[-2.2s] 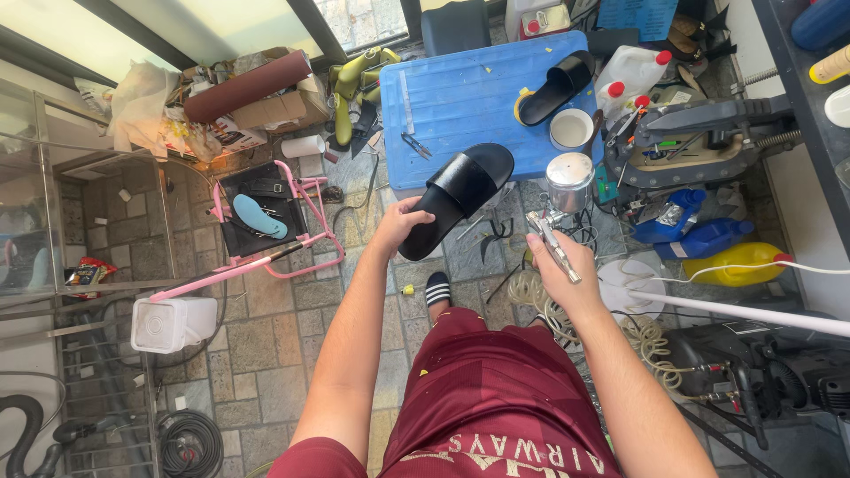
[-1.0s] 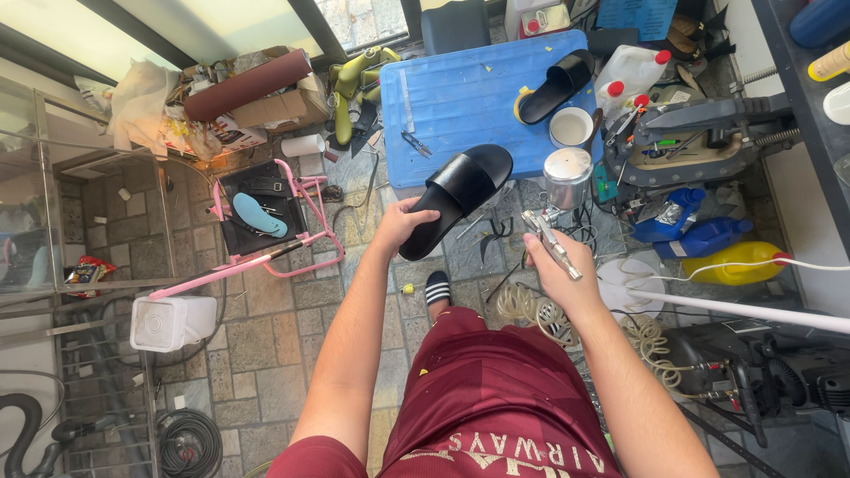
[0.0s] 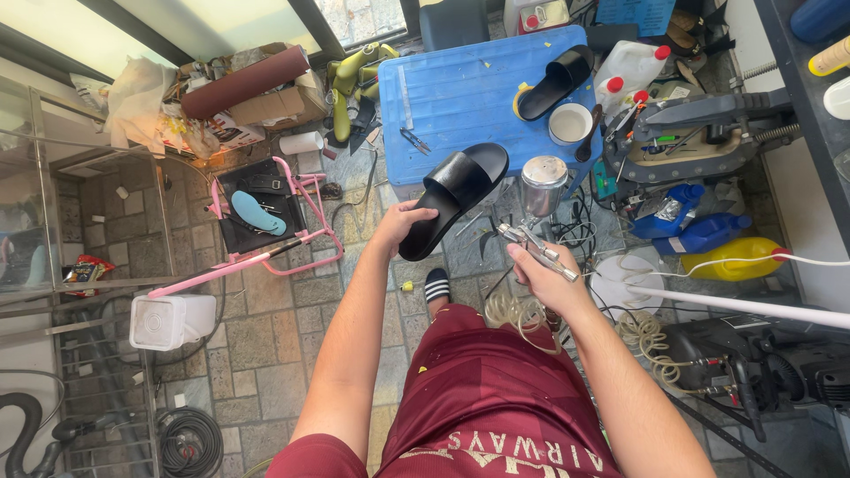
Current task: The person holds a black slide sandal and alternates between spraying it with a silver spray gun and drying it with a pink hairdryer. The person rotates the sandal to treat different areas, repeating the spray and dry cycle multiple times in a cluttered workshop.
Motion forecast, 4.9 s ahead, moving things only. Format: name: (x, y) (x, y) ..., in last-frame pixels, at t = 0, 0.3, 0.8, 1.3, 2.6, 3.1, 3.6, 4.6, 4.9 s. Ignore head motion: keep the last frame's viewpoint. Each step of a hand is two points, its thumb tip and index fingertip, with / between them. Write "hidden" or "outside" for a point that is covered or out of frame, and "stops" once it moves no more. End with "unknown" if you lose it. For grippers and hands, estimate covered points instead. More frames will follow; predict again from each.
right hand: (511, 247)/(518, 269) (523, 243)/(528, 264) (516, 244)/(524, 261) (506, 251)/(512, 273) (503, 252)/(509, 275) (516, 244)/(523, 262) (512, 247)/(519, 259) (526, 237)/(532, 254) (522, 239)/(527, 255)

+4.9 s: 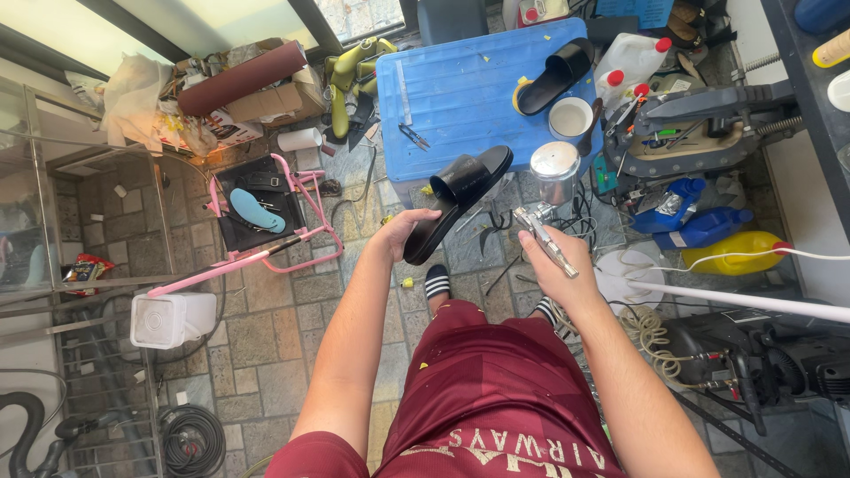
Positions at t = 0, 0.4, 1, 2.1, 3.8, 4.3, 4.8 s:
black slide sandal: (458, 199) (467, 208) (485, 212) (501, 206) (484, 207) (472, 188) (465, 181)
silver spray gun: (545, 215) (576, 227) (741, 352) outside hidden hidden hidden
pink hairdryer: hidden hidden (833, 93) (833, 93) outside (826, 250) (616, 195)
left hand: (436, 212)/(440, 220) (447, 220)/(439, 214) (463, 221)/(467, 213) (479, 214)/(484, 209) (460, 232)/(447, 207) (438, 216)/(434, 196) (430, 214)/(429, 194)
right hand: (524, 235)/(529, 251) (551, 253)/(552, 251) (691, 341)/(689, 343) outside (803, 193)/outside (774, 288)/(803, 291) (602, 238)/(614, 236)

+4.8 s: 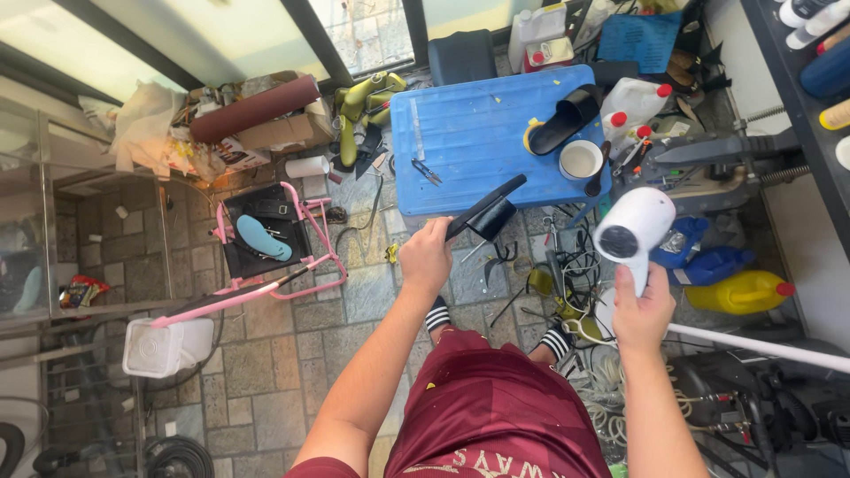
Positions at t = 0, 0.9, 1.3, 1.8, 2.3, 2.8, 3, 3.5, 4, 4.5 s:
black slide sandal: (486, 210) (474, 213) (473, 214) (469, 215) (467, 214) (465, 221) (465, 221) (465, 225) (466, 230) (467, 233)
pink hairdryer: (636, 230) (536, 244) (524, 253) (512, 229) (510, 228) (508, 224) (506, 226) (522, 222) stops
left hand: (450, 240)/(450, 221) (437, 243)/(441, 227) (433, 244)/(439, 230) (438, 248)/(441, 230) (437, 248)/(440, 228) (443, 248)/(440, 233) (441, 249)/(437, 233) (449, 255)/(438, 234) stops
right hand: (619, 270)/(630, 269) (531, 270)/(540, 246) (520, 276)/(533, 244) (512, 257)/(524, 242) (508, 254)/(514, 240) (509, 253)/(515, 236) (506, 253)/(513, 239) (522, 251)/(525, 236) (522, 251)/(525, 242) (521, 253)/(524, 244)

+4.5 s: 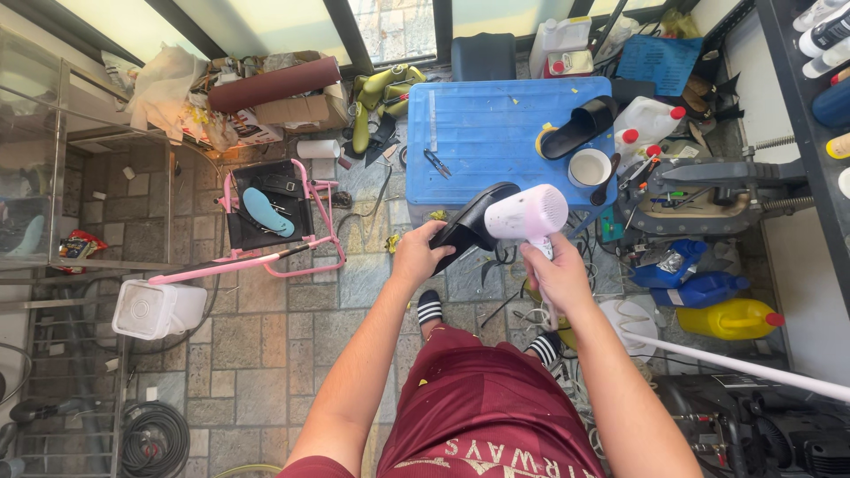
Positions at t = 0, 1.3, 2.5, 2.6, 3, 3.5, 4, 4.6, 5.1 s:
pink hairdryer: (529, 216) (524, 219) (528, 219) (530, 218) (544, 210) (531, 211) (525, 213) (539, 213) (550, 222)
right hand: (524, 245)/(528, 237) (517, 248)/(518, 237) (520, 248)/(522, 243) (521, 246)/(528, 237) (531, 242)/(533, 233) (528, 253)/(545, 233) (523, 252)/(540, 236) (538, 255)/(548, 232) (539, 260)/(543, 245)

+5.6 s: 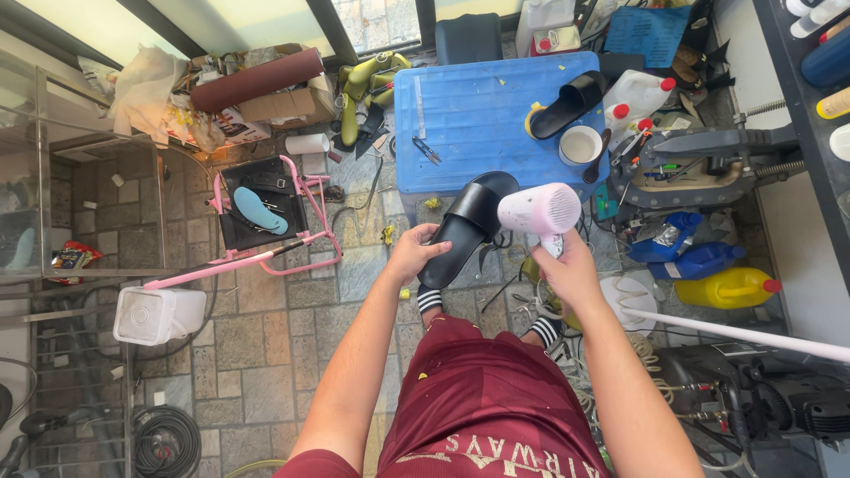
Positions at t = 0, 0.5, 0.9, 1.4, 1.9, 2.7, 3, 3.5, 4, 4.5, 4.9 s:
black slide sandal: (467, 226) (470, 232) (473, 227) (474, 229) (473, 228) (472, 225) (475, 219) (474, 217) (475, 215) stops
left hand: (449, 246)/(447, 231) (450, 244)/(456, 239) (449, 240)/(460, 245) (453, 242)/(467, 252) (451, 241)/(466, 248) (457, 246)/(451, 232) (456, 245)/(444, 228) (454, 243)/(444, 225) stops

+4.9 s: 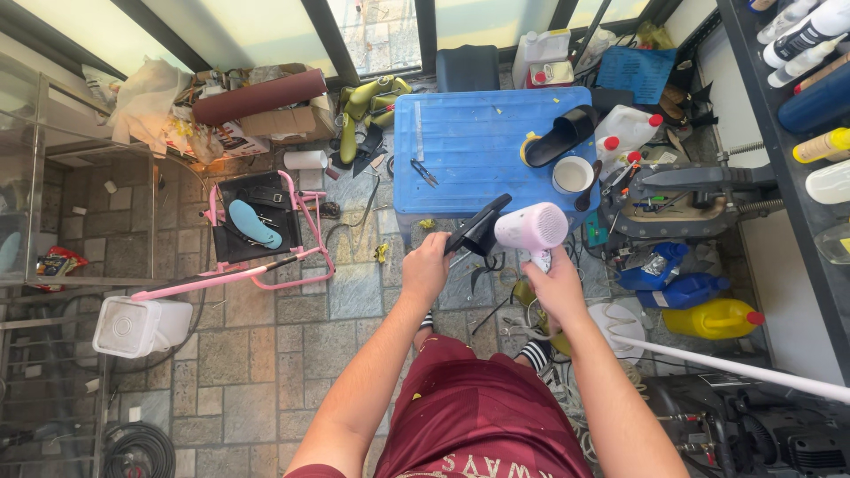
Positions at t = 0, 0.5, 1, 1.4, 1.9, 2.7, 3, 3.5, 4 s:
black slide sandal: (477, 227) (474, 229) (466, 229) (467, 235) (469, 239) (467, 246) (470, 247) (474, 241) (475, 240)
pink hairdryer: (533, 230) (545, 227) (511, 242) (516, 241) (525, 232) (527, 227) (535, 232) (559, 239) (556, 239)
right hand: (524, 263)/(531, 244) (534, 256)/(544, 235) (514, 273)/(513, 256) (517, 267)/(523, 246) (527, 262)/(529, 244) (531, 256)/(535, 240) (541, 257)/(542, 245) (564, 264)/(560, 252) (557, 267)/(556, 254)

